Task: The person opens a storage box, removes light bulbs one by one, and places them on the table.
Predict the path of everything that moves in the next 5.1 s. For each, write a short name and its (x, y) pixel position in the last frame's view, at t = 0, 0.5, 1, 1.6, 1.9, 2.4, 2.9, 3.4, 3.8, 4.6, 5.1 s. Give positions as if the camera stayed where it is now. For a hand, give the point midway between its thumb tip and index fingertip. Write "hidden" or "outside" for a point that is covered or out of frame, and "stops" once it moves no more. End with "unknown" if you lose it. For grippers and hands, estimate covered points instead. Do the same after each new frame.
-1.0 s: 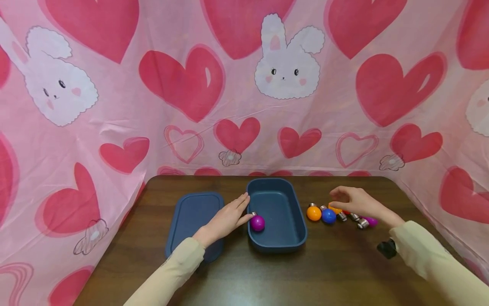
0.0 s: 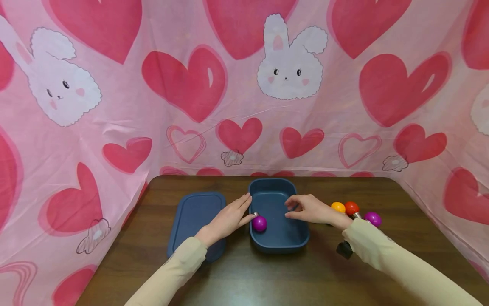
purple light bulb: (259, 224) (259, 224) (259, 222) (259, 222) (260, 221) (275, 218) (297, 208) (325, 212) (342, 219) (350, 232) (348, 233)
right hand: (286, 213) (270, 219) (263, 225) (259, 226) (261, 224) (276, 220) (299, 212) (328, 216) (345, 223) (354, 237) (352, 236)

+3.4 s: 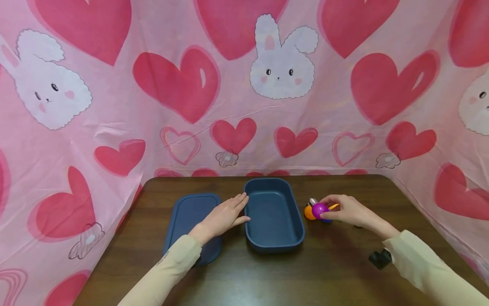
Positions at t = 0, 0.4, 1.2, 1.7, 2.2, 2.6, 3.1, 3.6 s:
purple light bulb: (319, 210) (336, 217) (344, 230) (342, 230) (342, 229) (343, 229) (342, 229) hidden
right hand: (322, 214) (339, 221) (348, 234) stops

